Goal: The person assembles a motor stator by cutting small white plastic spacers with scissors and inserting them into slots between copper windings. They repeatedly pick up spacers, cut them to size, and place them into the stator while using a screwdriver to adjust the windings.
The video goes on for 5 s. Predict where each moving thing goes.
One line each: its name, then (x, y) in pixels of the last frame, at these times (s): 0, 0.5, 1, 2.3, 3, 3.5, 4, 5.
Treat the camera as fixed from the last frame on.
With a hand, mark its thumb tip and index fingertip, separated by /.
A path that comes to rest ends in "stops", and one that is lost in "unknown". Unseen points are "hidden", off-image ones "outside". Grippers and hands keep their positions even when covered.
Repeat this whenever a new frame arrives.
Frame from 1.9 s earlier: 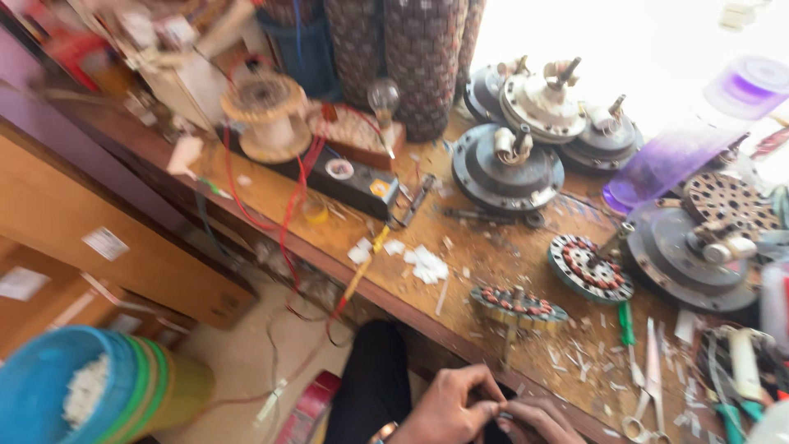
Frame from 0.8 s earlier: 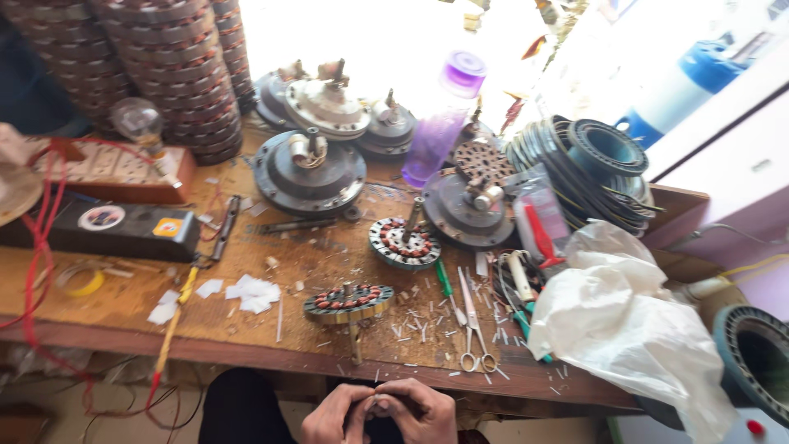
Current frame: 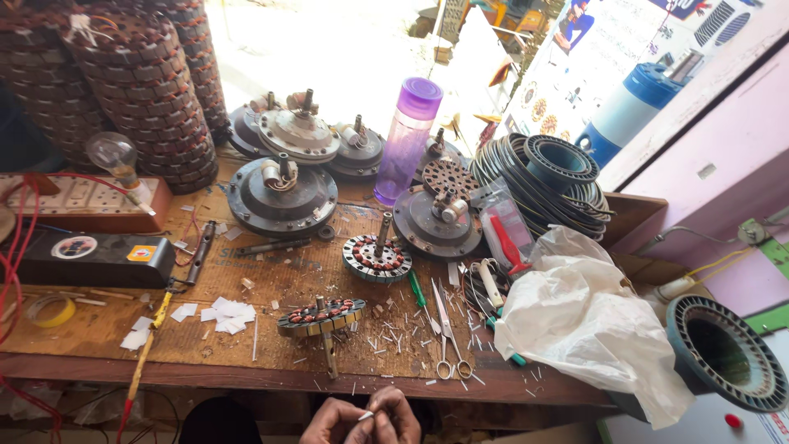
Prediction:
small white plastic spacer: (365, 416) hidden hidden hidden hidden hidden outside (419, 410)
left hand: (374, 411)/(370, 409) (393, 389)/(387, 394) (387, 427)/(379, 431) (378, 426)/(363, 432) (374, 423)/(357, 438) outside outside (324, 327)/(344, 284)
right hand: (370, 386)/(364, 380) (362, 395)/(363, 380) (369, 432)/(369, 417) outside (349, 420)/(353, 412) (352, 430)/(362, 432) outside (420, 410)/(423, 406)

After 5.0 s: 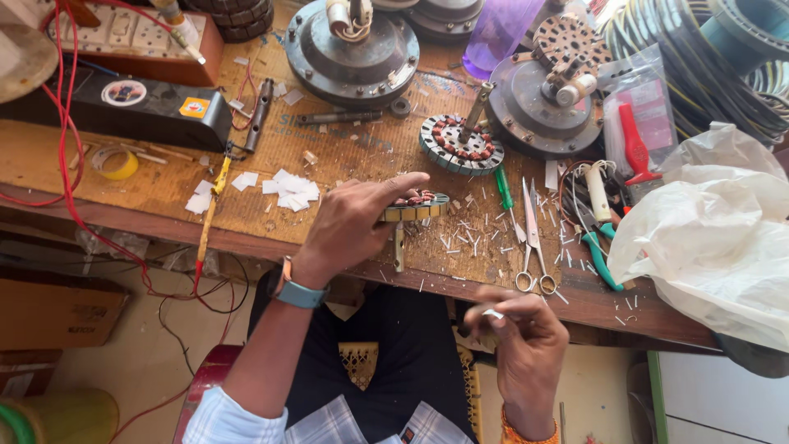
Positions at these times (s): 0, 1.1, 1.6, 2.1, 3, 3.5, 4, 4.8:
copper-wound stator with yellowish rim and shaft: (404, 206) (396, 208) (404, 211) (407, 208) (410, 201) (415, 200) (414, 187) (402, 178)
small white plastic spacer: (493, 314) (422, 209) (418, 216) (418, 212) (420, 203) hidden hidden hidden
left hand: (395, 213)/(425, 166) (412, 217)/(418, 174) (408, 223)/(412, 201) (411, 222)/(411, 208) (417, 214)/(414, 204) (423, 212)/(414, 207) (419, 202)/(411, 195) (410, 197)/(407, 190)
right hand: (495, 315)/(499, 312) (432, 213)/(433, 200) (429, 219)/(427, 212) (432, 222)/(424, 211) (437, 222)/(428, 205) (441, 221)/(429, 203) (447, 208)/(428, 190) (427, 195)/(411, 176)

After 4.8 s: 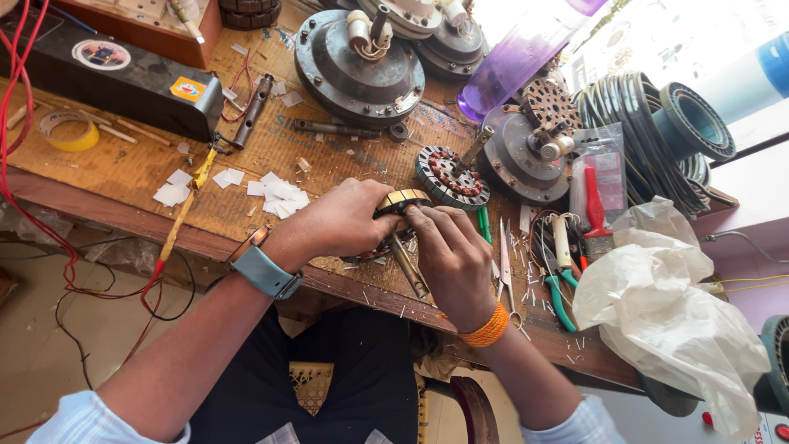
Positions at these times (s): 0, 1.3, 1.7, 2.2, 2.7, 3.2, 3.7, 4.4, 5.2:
copper-wound stator with yellowish rim and shaft: (398, 205) (393, 240) stops
left hand: (400, 224)/(395, 216) (387, 276)/(406, 219) (394, 259)/(388, 215) (396, 254)/(380, 225) (395, 252)/(383, 229) (401, 259)/(387, 220) (402, 261)/(391, 233) (394, 263)/(386, 244) (386, 262)/(387, 231)
right hand: (422, 226)/(413, 206) (402, 262)/(415, 217) (392, 265)/(406, 222) (397, 255)/(408, 220) (402, 247)/(410, 225) (397, 257)/(413, 220) (412, 264)/(414, 243) (400, 264)/(413, 250) (407, 257)/(415, 214)

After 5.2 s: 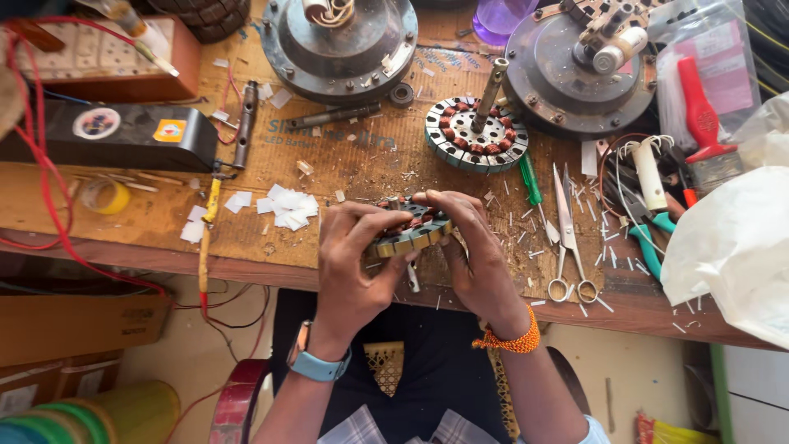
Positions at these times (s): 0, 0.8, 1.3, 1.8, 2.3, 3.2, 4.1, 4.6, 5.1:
copper-wound stator with yellowish rim and shaft: (409, 229) (408, 224) (427, 223) (421, 219) (416, 223) (422, 217) (426, 220) (435, 216) (424, 216)
green-handled screwdriver: (533, 192) (533, 192) (533, 192) (584, 198) (589, 237) (505, 233) (529, 262) (515, 256) (533, 258)
left hand: (411, 251)/(402, 218) (420, 245)/(403, 212) (422, 264)/(423, 216) (438, 257)/(431, 208) (415, 260)/(424, 218) (437, 249)/(443, 209) (431, 258)/(440, 207) (413, 250)/(444, 203) (400, 231)/(424, 193)
right hand: (438, 239)/(430, 192) (447, 228)/(429, 191) (524, 204)/(509, 183) (574, 207)/(584, 174) (602, 237)/(646, 201) (492, 239)/(530, 210) (524, 267)/(565, 251) (502, 255)/(517, 241) (525, 257)/(542, 238)

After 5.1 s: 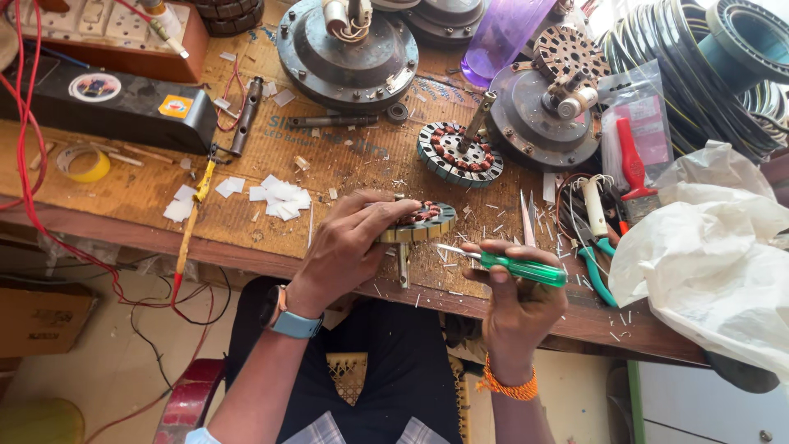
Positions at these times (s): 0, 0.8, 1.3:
green-handled screwdriver: (504, 264) (492, 249) (488, 267)
left hand: (385, 234)/(415, 198) (405, 246)/(438, 195) (405, 241)/(439, 207)
right hand: (497, 264)/(512, 249) (478, 248)/(493, 231) (469, 263)/(483, 251)

